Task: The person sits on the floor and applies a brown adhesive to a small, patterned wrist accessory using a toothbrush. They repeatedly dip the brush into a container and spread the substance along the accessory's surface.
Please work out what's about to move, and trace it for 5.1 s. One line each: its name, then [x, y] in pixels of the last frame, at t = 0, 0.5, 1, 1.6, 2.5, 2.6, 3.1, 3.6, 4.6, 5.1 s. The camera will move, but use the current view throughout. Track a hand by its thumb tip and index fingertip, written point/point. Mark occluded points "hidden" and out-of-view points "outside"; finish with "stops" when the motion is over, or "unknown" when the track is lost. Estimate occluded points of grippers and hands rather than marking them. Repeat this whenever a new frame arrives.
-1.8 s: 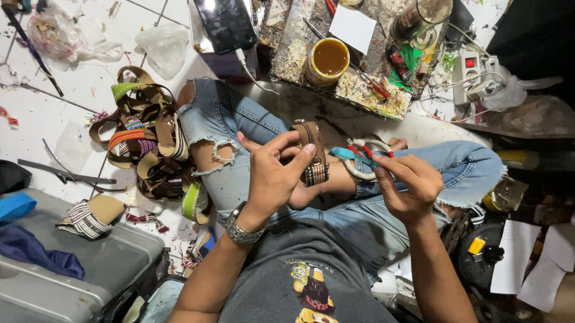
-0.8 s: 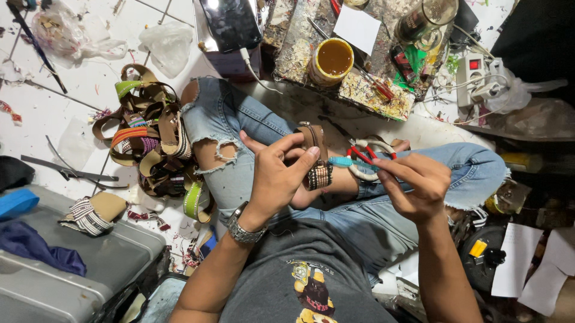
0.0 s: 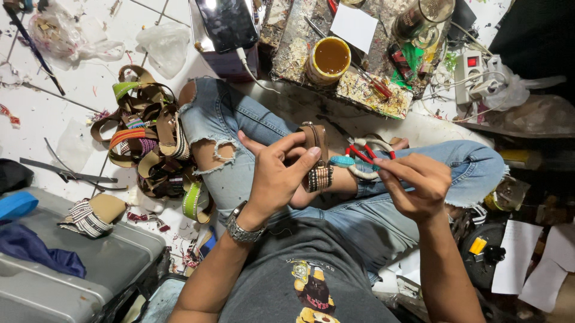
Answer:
brown patterned wrist accessory: [314, 157] [315, 154] [338, 166] [332, 145] [322, 125] [321, 123] [322, 135] [350, 134] [305, 128] [298, 123]
teal toothbrush: [364, 165] [379, 151] [378, 138] [371, 158] [383, 141] [371, 136] [380, 145] [428, 138] [425, 136] hidden
left hand: [319, 152]/[314, 139] [318, 151]/[314, 132] [331, 186]/[334, 157] [312, 153]/[323, 137] [314, 159]/[317, 131] [315, 159]/[319, 129] [297, 160]/[300, 125] [290, 151]/[304, 145] [305, 137]/[305, 127] [302, 133]/[299, 135]
right hand: [382, 167]/[377, 165] [392, 157]/[383, 148] [403, 145]/[367, 121] [393, 172]/[372, 132] [357, 156]/[388, 124] [356, 154]/[378, 121] [361, 153]/[351, 134] [401, 150]/[394, 118] [391, 162]/[390, 120] unknown

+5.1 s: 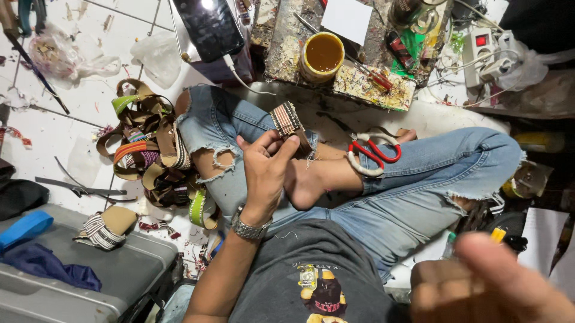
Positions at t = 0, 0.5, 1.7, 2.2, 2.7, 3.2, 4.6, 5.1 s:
brown patterned wrist accessory: [290, 127] [294, 127] [291, 130] [293, 132] [294, 132] [294, 133] [313, 152] [310, 153]
teal toothbrush: hidden hidden [363, 71] [351, 69] [351, 68] [364, 76] [356, 161] [363, 162]
left hand: [295, 137]/[293, 139] [298, 139]/[295, 140] [294, 139]/[291, 138] [292, 139]/[291, 140] [292, 140]/[292, 141] [294, 140]/[292, 139] [310, 147]/[308, 151] [308, 147]/[305, 149]

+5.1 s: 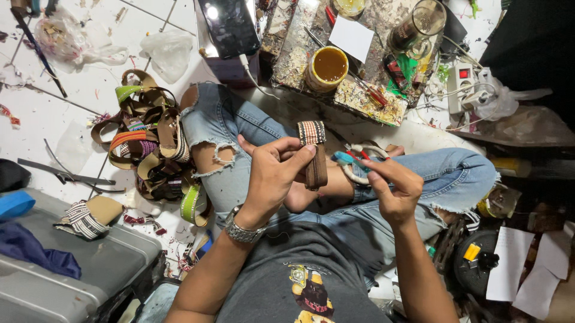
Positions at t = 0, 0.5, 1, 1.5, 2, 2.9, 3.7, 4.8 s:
teal toothbrush: [361, 164] [358, 158] [358, 168] [357, 177] [357, 164] [359, 168] [362, 184] [363, 115]
left hand: [312, 146]/[308, 149] [313, 149]/[308, 151] [312, 147]/[308, 149] [307, 144]/[306, 144] stops
right hand: [366, 171]/[361, 161] [364, 162]/[360, 153] [364, 171]/[360, 162] [364, 178]/[358, 168] [365, 169]/[361, 160] [367, 172]/[361, 163] [372, 186]/[365, 177] [370, 134]/[367, 119]

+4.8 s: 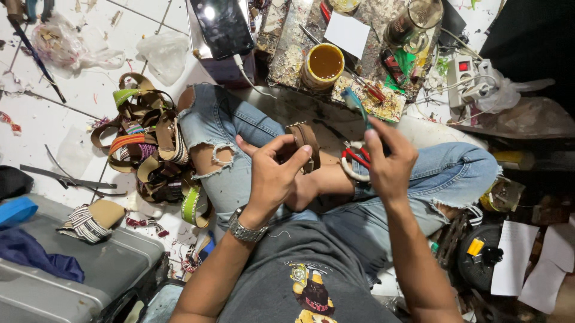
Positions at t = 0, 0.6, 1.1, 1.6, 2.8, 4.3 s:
teal toothbrush: [363, 113] [353, 83] [360, 111] [345, 152] [355, 155] [357, 161]
left hand: [307, 147]/[303, 142] [302, 143]/[299, 137] [298, 138]/[296, 138] [308, 145]/[305, 138] [308, 146]/[304, 138] [304, 147]/[297, 131]
right hand: [370, 132]/[366, 117] [365, 97]/[359, 87] [367, 126]/[362, 114] [351, 162]/[350, 150] [360, 159]/[359, 150] [362, 167]/[361, 158]

